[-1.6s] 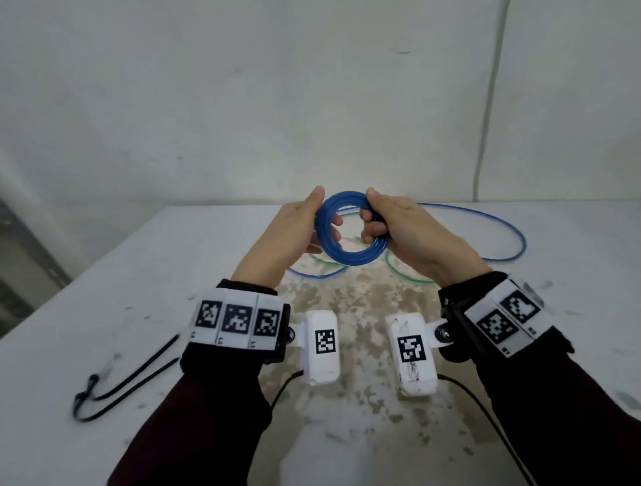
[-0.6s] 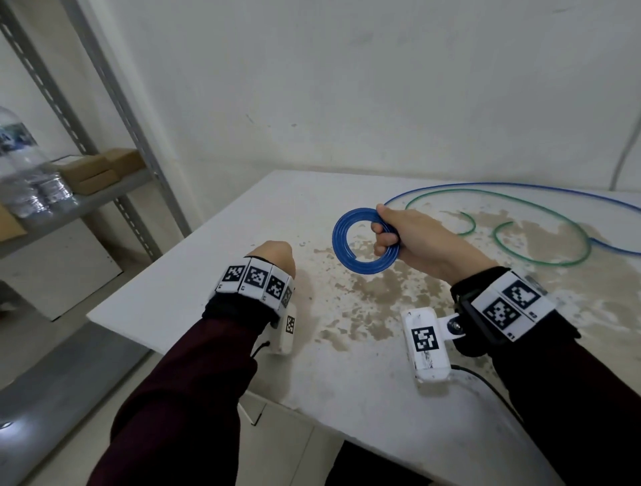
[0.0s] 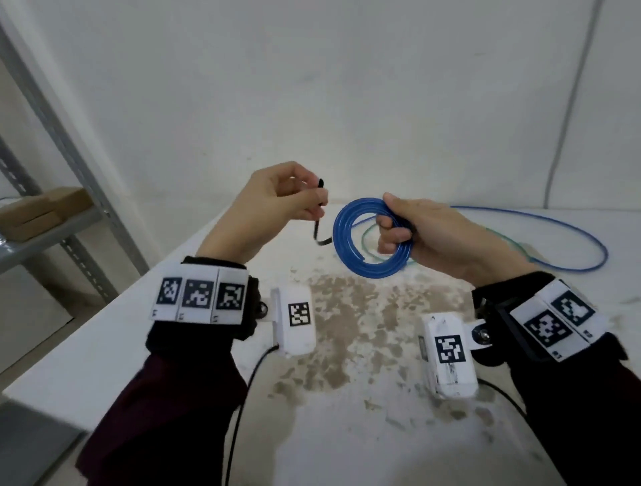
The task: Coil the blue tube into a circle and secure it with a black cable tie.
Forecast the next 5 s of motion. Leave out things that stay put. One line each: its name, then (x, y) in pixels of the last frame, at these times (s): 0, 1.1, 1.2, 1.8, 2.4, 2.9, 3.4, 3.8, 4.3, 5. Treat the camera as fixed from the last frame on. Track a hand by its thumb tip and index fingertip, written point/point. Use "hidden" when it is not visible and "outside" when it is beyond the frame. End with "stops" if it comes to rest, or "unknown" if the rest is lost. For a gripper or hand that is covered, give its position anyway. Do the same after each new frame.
coiled blue tube: (372, 238) (493, 213) (491, 215) (482, 225) (482, 227) (467, 219) (466, 211) (467, 210) (470, 213) (471, 215)
black cable tie: (317, 218) (464, 168) (464, 172) (488, 188) (496, 204) (481, 181) (490, 162) (493, 160) stops
left hand: (322, 196)/(319, 192) (449, 176)/(468, 183) (448, 170)/(466, 171) (460, 177)/(468, 169) (482, 183)/(476, 196) (459, 176)/(455, 183) (458, 170)/(458, 178) (459, 169)/(458, 178) (461, 172)/(461, 185) (465, 173)/(462, 185)
right hand: (383, 192)/(383, 222) (510, 171)/(507, 199) (507, 173)/(506, 202) (493, 182)/(497, 213) (489, 181)/(494, 216) (465, 214)/(461, 190) (480, 177)/(494, 212) (484, 173)/(508, 202) (489, 169)/(518, 194) (490, 166)/(518, 194)

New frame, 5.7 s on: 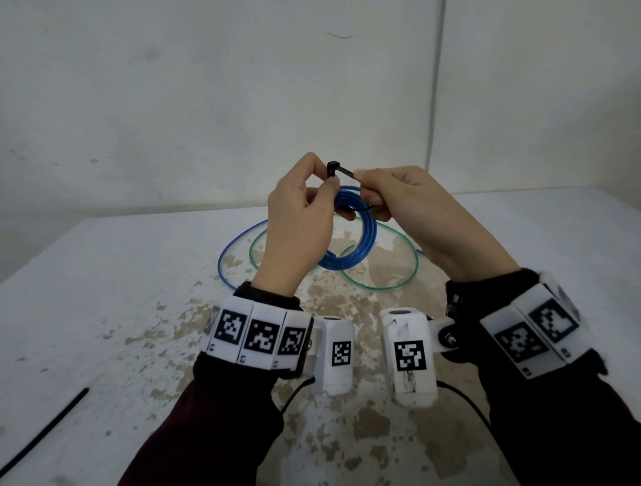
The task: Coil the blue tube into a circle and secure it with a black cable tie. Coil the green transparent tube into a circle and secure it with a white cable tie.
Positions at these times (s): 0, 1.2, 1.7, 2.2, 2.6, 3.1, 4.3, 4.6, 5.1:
coiled blue tube: (342, 228) (353, 247) (358, 246) (363, 239) (361, 238) (434, 264) (598, 295) (609, 295) (609, 295)
black cable tie: (340, 171) (373, 175) (386, 164) (393, 147) (393, 138) (425, 180) outside (624, 278) (624, 278)
left hand: (333, 175)/(331, 189) (355, 186)/(365, 208) (360, 182)/(371, 196) (359, 177)/(374, 192) (383, 174)/(384, 201) (431, 194)/(443, 212) (455, 284)/(470, 287) (439, 271)/(455, 279) (331, 230)/(341, 249)
right hand: (355, 169)/(384, 201) (370, 148)/(365, 158) (380, 148)/(397, 161) (374, 154)/(393, 170) (371, 153)/(390, 168) (434, 191)/(427, 205) (610, 282)/(602, 288) (495, 249)/(489, 247) (353, 289)/(364, 280)

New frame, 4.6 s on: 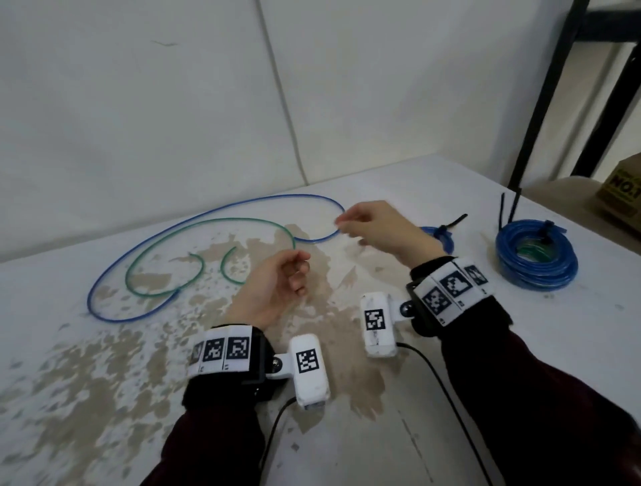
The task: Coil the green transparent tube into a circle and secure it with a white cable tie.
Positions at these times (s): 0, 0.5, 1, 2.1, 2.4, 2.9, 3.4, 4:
green transparent tube: (205, 253) (205, 253) (239, 239) (250, 215) (252, 216) (224, 184) (233, 219) (243, 233)
left hand: (298, 253)/(307, 257) (184, 239)/(197, 255) (176, 238)/(190, 239) (153, 214)/(168, 218) (149, 213)/(167, 221) (157, 185)/(159, 193) (164, 178)/(175, 207) (162, 199)/(177, 219)
right hand: (338, 224)/(335, 223) (233, 288)/(246, 278) (194, 221)/(192, 235) (216, 166)/(199, 190) (199, 168)/(189, 191) (192, 155)/(163, 170) (163, 177)/(173, 204) (164, 189)/(170, 224)

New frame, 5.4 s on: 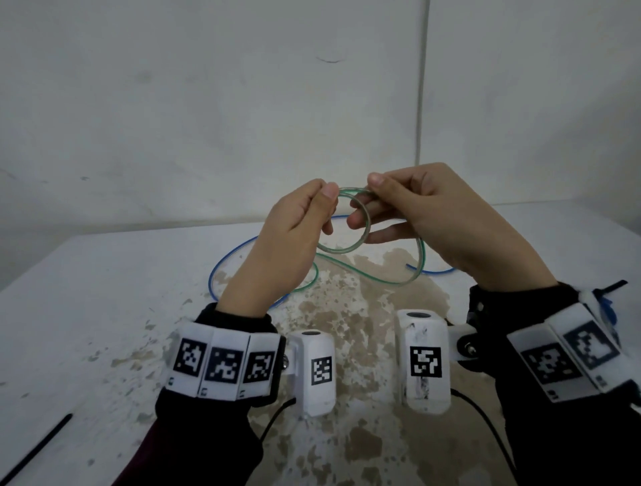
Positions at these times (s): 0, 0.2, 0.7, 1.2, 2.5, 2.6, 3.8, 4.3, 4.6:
green transparent tube: (346, 225) (336, 224) (336, 246) (327, 224) (340, 229) (338, 236) (314, 192) (328, 205) (339, 222)
left hand: (332, 181)/(330, 219) (309, 173)/(311, 209) (327, 203)/(330, 239) (302, 181)/(305, 212) (324, 184)/(322, 222) (322, 193)/(322, 229) (275, 152)/(283, 189) (303, 160)/(311, 200) (320, 182)/(328, 218)
right hand: (368, 176)/(350, 206) (343, 189)/(333, 216) (333, 202)/(328, 235) (336, 189)/(328, 223) (348, 182)/(350, 216) (340, 189)/(342, 225) (377, 240)/(375, 203) (349, 178)/(349, 217) (346, 177)/(352, 210)

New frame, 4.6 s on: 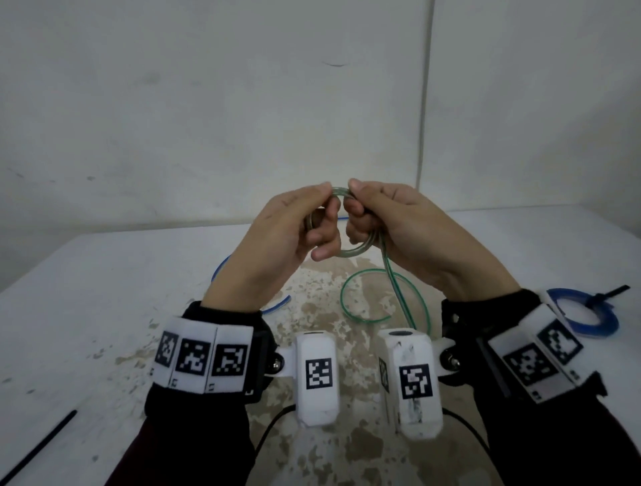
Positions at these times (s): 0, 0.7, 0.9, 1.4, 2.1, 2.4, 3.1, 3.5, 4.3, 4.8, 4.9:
green transparent tube: (343, 224) (344, 217) (339, 217) (337, 211) (353, 236) (356, 227) (354, 223) (356, 233) (349, 223) (342, 205) (346, 213)
left hand: (325, 185)/(332, 220) (327, 175)/(330, 214) (316, 170)/(319, 213) (313, 170)/(317, 202) (341, 188)/(343, 225) (340, 176)/(337, 215) (334, 184)/(338, 220) (341, 185)/(339, 229) (331, 177)/(330, 222) (317, 161)/(318, 204) (323, 164)/(318, 210)
right hand: (350, 180)/(356, 213) (359, 176)/(366, 214) (349, 178)/(348, 221) (354, 174)/(354, 212) (353, 179)/(367, 218) (357, 171)/(364, 214) (358, 165)/(368, 209) (357, 171)/(371, 215) (357, 169)/(364, 213) (365, 158)/(350, 200) (363, 163)/(355, 204)

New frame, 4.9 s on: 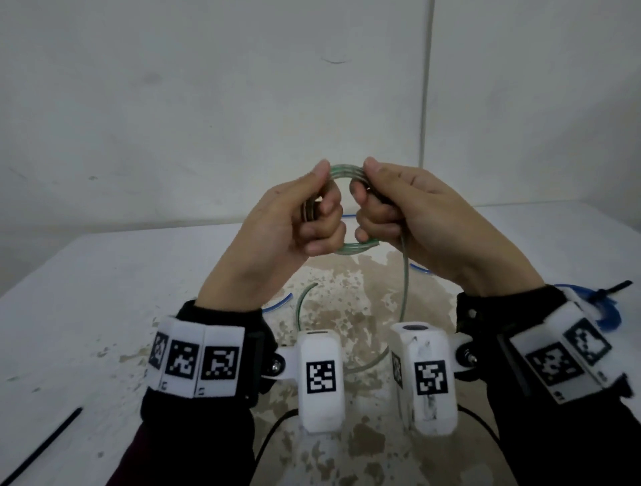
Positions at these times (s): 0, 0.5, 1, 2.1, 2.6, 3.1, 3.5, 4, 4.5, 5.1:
green transparent tube: (347, 210) (327, 189) (331, 196) (337, 215) (350, 231) (351, 225) (344, 231) (326, 204) (343, 229) (341, 221)
left hand: (323, 162)/(318, 208) (287, 142)/(291, 188) (302, 153)/(304, 196) (327, 177)/(324, 212) (339, 188)/(338, 225) (342, 178)/(333, 222) (333, 187)/(329, 226) (305, 168)/(308, 201) (330, 179)/(322, 221) (328, 174)/(320, 217)
right hand: (363, 161)/(356, 201) (346, 201)/(341, 207) (362, 168)/(365, 206) (353, 167)/(348, 210) (353, 172)/(360, 214) (354, 170)/(359, 212) (350, 173)/(354, 216) (358, 168)/(339, 203) (353, 171)/(351, 211) (358, 167)/(348, 204)

